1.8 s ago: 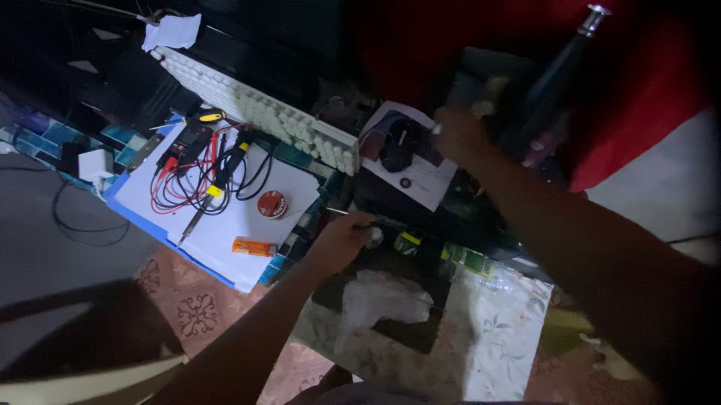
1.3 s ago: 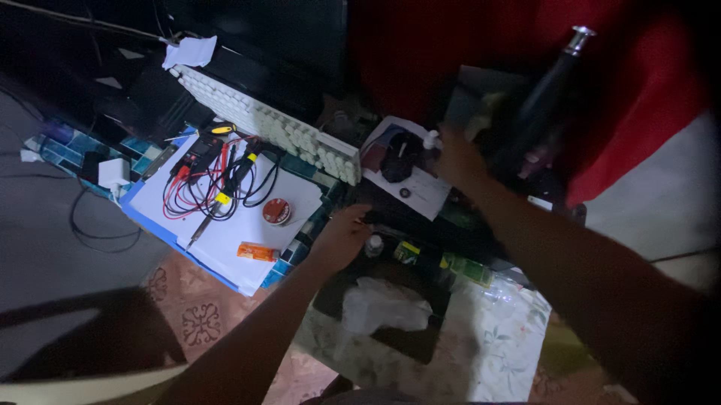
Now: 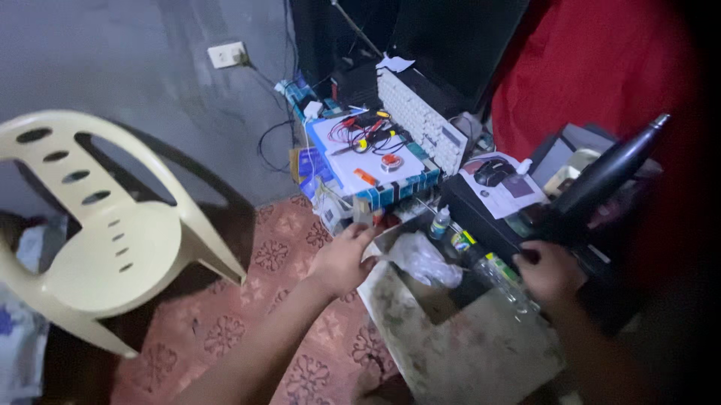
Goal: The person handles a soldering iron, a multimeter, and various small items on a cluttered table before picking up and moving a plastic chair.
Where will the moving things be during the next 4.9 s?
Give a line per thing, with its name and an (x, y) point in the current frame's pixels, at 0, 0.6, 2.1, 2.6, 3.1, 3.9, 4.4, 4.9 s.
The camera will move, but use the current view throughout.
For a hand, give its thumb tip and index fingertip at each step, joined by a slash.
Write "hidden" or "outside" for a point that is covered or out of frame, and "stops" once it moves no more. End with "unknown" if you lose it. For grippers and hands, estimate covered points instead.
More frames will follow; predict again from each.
dark steel flask: (603, 174) (603, 174) (626, 188) (631, 182) (613, 161) (434, 315) (442, 309) hidden
small dark red case: (534, 214) (534, 214) (544, 229) (538, 203) stops
dark gray oblong case: hidden (600, 288) (600, 288) (600, 288) (600, 288) (600, 288) (600, 288) (595, 270)
left hand: (375, 263)/(380, 230) (423, 330)/(420, 294) (555, 241)/(548, 221) (554, 213)/(541, 190) (488, 235)/(490, 224) (452, 354)/(426, 312) (481, 313)/(439, 270) (541, 277)/(537, 243)
right hand: (517, 260)/(527, 250) (532, 312)/(539, 293) (625, 183)/(663, 165) (628, 188)/(668, 162) (617, 160)/(636, 133) (448, 341)/(449, 296) (462, 325)/(456, 290) (588, 285)/(610, 264)

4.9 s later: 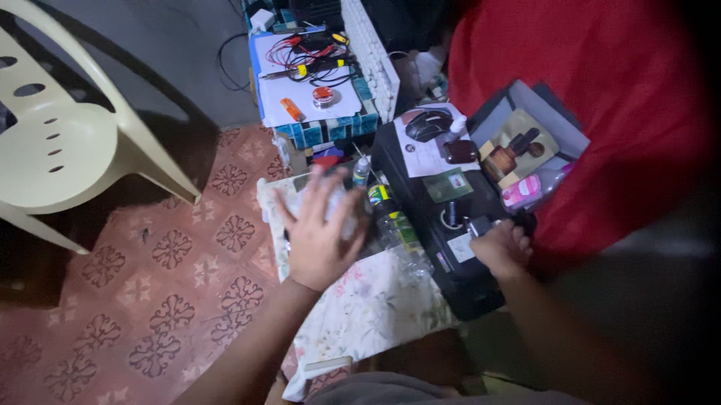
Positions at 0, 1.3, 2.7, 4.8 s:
black flask cap with metal ring: (453, 215) (456, 189) (455, 194) hidden
dark gray oblong case: (482, 228) (483, 189) (481, 204) hidden
left hand: (361, 224)/(353, 187) (460, 210)/(440, 179) (406, 224)/(394, 203) outside
right hand: (473, 242)/(503, 224) (477, 205)/(493, 184) (522, 202)/(540, 202) outside

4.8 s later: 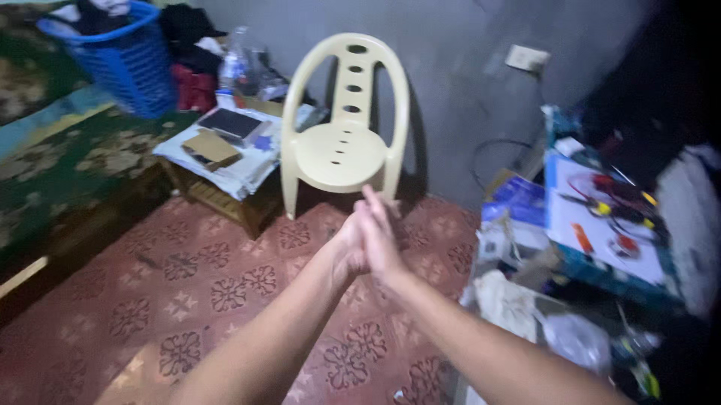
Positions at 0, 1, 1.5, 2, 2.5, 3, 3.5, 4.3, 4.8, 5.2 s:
cream plastic chair: (345, 129) (345, 129) (345, 129) (330, 138) (337, 146) (332, 139) (339, 142) (365, 149) (395, 160) (379, 163)
left hand: (408, 201)/(404, 204) (310, 121)/(316, 123) (313, 76)/(308, 78) (290, 55)/(281, 50) (290, 59)/(290, 59) (279, 40)/(272, 49) (277, 54)/(268, 65) (303, 74)/(291, 72) (350, 49)/(354, 43) (336, 47)/(333, 48)
right hand: (361, 210)/(367, 195) (385, 111)/(381, 117) (389, 62)/(387, 68) (375, 52)/(377, 60) (380, 59)/(396, 61) (382, 67)/(395, 60) (391, 67)/(404, 67) (388, 44)/(394, 38) (366, 61)/(363, 67) (325, 77)/(317, 81)

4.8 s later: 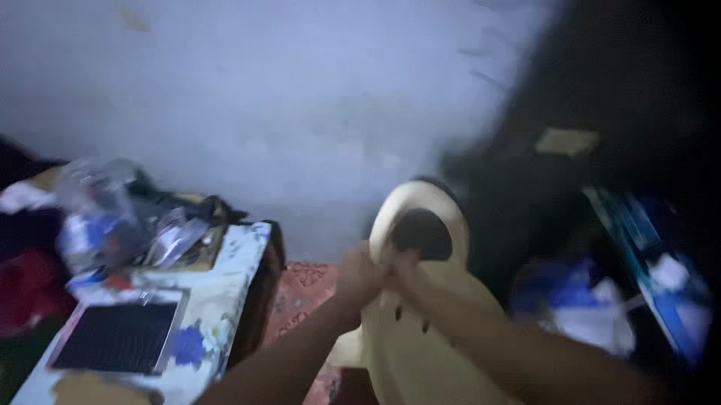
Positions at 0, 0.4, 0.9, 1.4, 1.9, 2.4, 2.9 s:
cream plastic chair: (417, 298) (396, 309) (401, 313) (448, 319) (421, 328) (424, 332) (423, 325)
left hand: (380, 277)/(383, 261) (343, 261)/(332, 253) (353, 265)/(361, 271) (422, 286)/(419, 282) (367, 317)/(371, 313) (364, 329)/(372, 307) (353, 311)/(328, 300)
right hand: (388, 249)/(381, 252) (339, 320)/(325, 332) (344, 331)/(340, 337) (424, 339)/(408, 338) (376, 368)/(367, 376) (387, 359)/(372, 378) (336, 350)/(359, 316)

